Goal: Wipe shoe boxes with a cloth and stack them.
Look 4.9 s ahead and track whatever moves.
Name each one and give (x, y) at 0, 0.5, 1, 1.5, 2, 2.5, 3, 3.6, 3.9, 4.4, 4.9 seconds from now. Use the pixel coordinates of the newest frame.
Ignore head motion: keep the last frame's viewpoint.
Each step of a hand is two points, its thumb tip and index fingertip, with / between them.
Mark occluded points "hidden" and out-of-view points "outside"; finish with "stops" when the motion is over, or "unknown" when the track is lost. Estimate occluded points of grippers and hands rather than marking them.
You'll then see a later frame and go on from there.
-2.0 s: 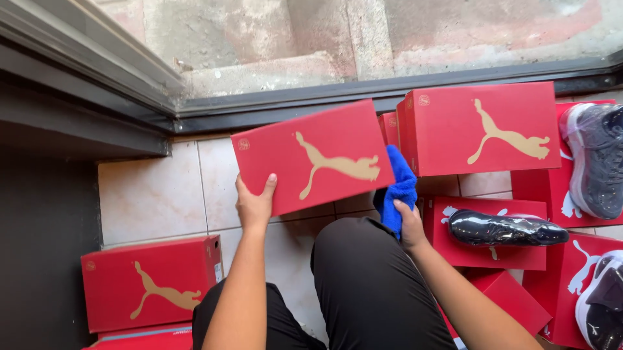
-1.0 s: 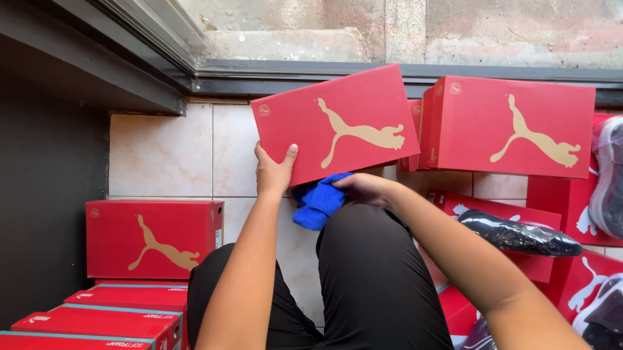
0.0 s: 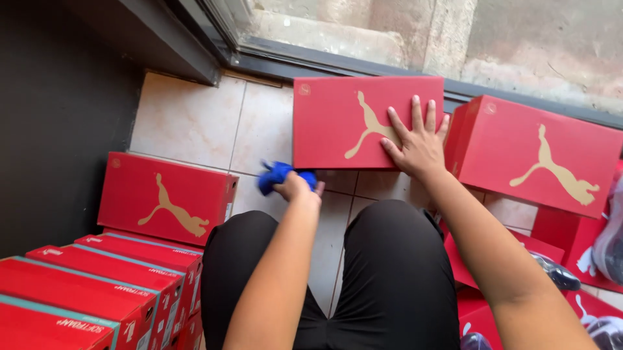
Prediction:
blue cloth: (280, 177) (251, 171) (268, 95) (280, 61) (269, 95) (253, 94) (291, 88) (232, 93) (270, 128) (291, 64) (238, 141)
red Puma shoe box: (368, 123) (361, 122) (357, 128) (358, 133) (360, 138) (349, 137) (342, 125) (331, 124) (318, 127) (302, 122) (306, 128)
left hand: (293, 173)/(279, 180) (266, 163)/(259, 171) (285, 119)/(275, 117) (289, 97)/(282, 86) (282, 104)/(273, 101) (264, 98)/(247, 99) (299, 105)/(284, 95) (214, 134)/(217, 121) (259, 137)/(255, 125) (240, 137)/(215, 98) (218, 148)/(206, 119)
right hand: (383, 140)/(390, 112) (376, 140)/(382, 111) (374, 146)/(380, 116) (389, 153)/(400, 121) (415, 133)/(431, 132) (399, 171)/(412, 166) (380, 185)/(389, 185) (295, 194)/(294, 186) (277, 188)/(268, 163) (302, 49)/(308, 27) (241, 190)/(231, 152)

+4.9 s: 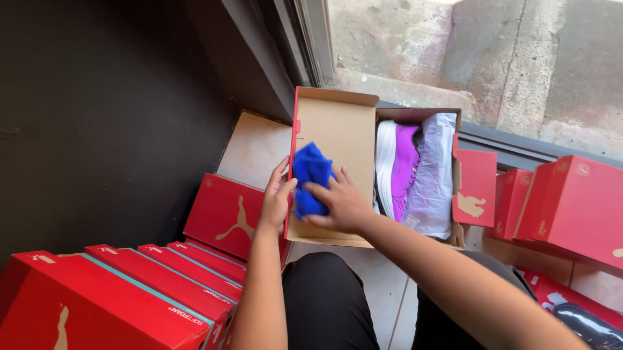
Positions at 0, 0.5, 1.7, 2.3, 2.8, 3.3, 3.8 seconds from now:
blue cloth: (311, 178) (320, 124) (316, 128) (344, 118) (348, 164) (356, 174) (361, 175)
left hand: (294, 182)/(288, 156) (303, 187)/(294, 159) (301, 188)/(293, 161) (299, 188)/(290, 161) (298, 186)/(289, 160) (296, 185)/(287, 160) (320, 188)/(305, 155)
right hand: (308, 222)/(304, 187) (312, 166)/(310, 126) (311, 171)/(309, 132) (328, 147)/(338, 109) (348, 201)/(335, 167) (371, 208)/(351, 172) (368, 208)/(353, 180)

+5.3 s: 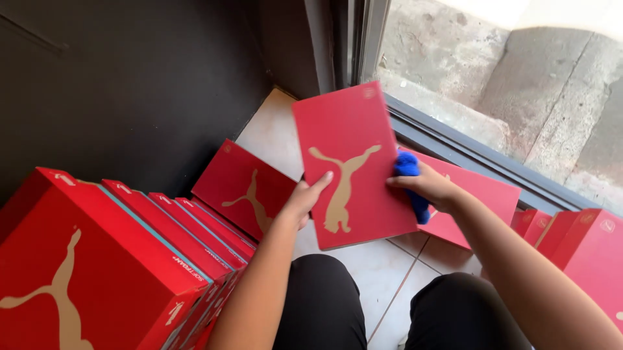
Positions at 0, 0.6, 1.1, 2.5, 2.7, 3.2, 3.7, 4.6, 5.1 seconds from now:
blue cloth: (411, 180) (330, 167) (312, 160) (422, 179) (506, 207) outside (481, 220) (477, 220) (453, 223)
red Puma shoe box: (352, 167) (282, 183) (279, 190) (230, 187) stops
left hand: (332, 171)/(323, 177) (263, 202)/(261, 212) (261, 208)/(256, 219) (299, 216)/(292, 186) (338, 210)/(339, 187) (406, 247)/(415, 224) (396, 246)/(409, 224) (387, 244)/(408, 225) (383, 229)/(380, 202)
right hand: (384, 183)/(393, 171) (313, 180)/(320, 166) (296, 184)/(301, 159) (411, 177)/(413, 167) (491, 202)/(504, 195) outside (440, 237)/(461, 213) (446, 245)/(460, 220) (431, 256)/(439, 229)

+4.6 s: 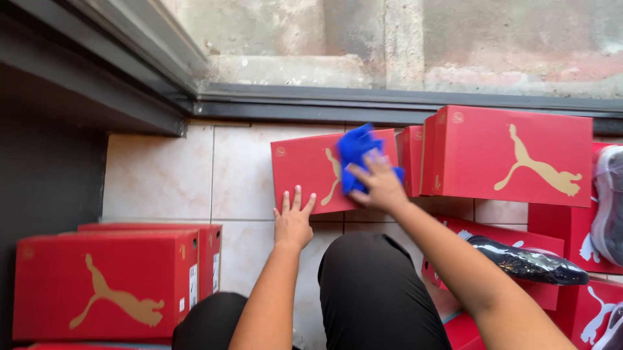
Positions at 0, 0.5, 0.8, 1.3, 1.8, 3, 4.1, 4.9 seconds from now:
blue cloth: (362, 157) (345, 172) (303, 149) (298, 149) (380, 140) (347, 162) (363, 176) (354, 202)
red Puma shoe box: (333, 173) (333, 173) (333, 173) (333, 173) (333, 173) (341, 185) (324, 197) (321, 196)
left hand: (303, 225)/(313, 196) (294, 214)/(278, 192) (295, 211)/(277, 190) (290, 211)/(278, 190) (288, 214)/(275, 193) (308, 228)/(305, 209) (312, 232)/(296, 181) (317, 233)/(306, 194)
right hand: (352, 194)/(348, 167) (344, 211)/(335, 185) (299, 185)/(288, 157) (295, 184)/(282, 159) (356, 166)/(363, 138) (336, 196)/(332, 170) (352, 211)/(351, 189) (348, 199)/(362, 184)

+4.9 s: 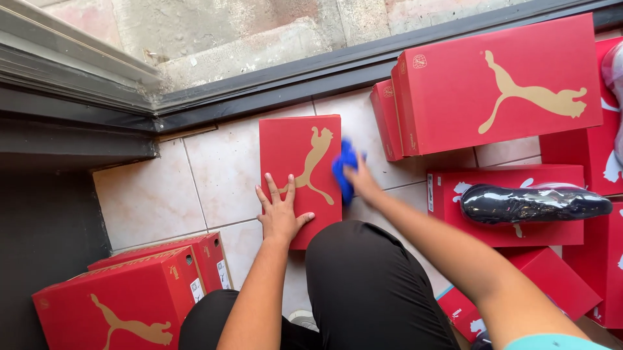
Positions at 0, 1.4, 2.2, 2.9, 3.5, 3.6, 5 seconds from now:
blue cloth: (346, 170) hidden (354, 162) (371, 175) (294, 153) (282, 182) (298, 152)
red Puma shoe box: (301, 178) (300, 178) (304, 207) stops
left hand: (313, 213)/(292, 176) (312, 211)/(288, 175) (327, 214)/(289, 181) (324, 222)/(293, 179) (326, 222)/(300, 177) (322, 194)/(288, 169) (299, 164)/(299, 160)
right hand: (337, 170)/(351, 149) (355, 222)/(358, 203) (346, 160)/(354, 144) (359, 169)/(361, 169) (299, 159)/(294, 131) (296, 187)/(284, 168) (336, 213)/(333, 164)

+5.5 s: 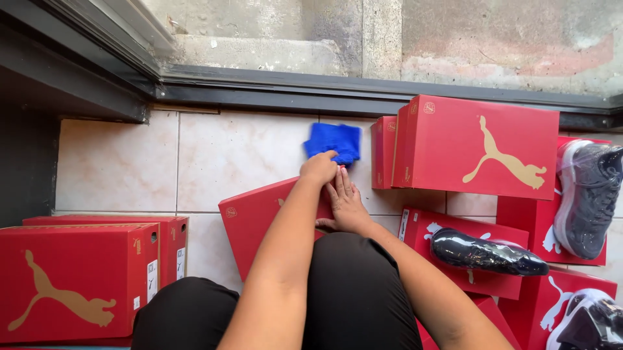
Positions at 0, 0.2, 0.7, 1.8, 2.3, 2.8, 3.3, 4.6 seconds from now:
blue cloth: (333, 143) (308, 154) (209, 181) (223, 225) (220, 210) (217, 184) (174, 129) (295, 175)
red Puma shoe box: (287, 224) (289, 219) (290, 220) (297, 217) (294, 188) (295, 191) stops
left hand: (328, 163)/(332, 155) (299, 171)/(303, 163) (211, 200)/(211, 193) (243, 250)/(239, 233) (231, 231)/(231, 213) (232, 209)/(239, 196) (191, 163)/(184, 143) (244, 210)/(257, 190)
right hand: (316, 225)/(326, 179) (317, 225)/(324, 179) (314, 221)/(323, 176) (321, 217)/(333, 168) (312, 190)/(327, 144) (311, 193)/(327, 147) (312, 191)/(328, 147) (302, 213)/(288, 189)

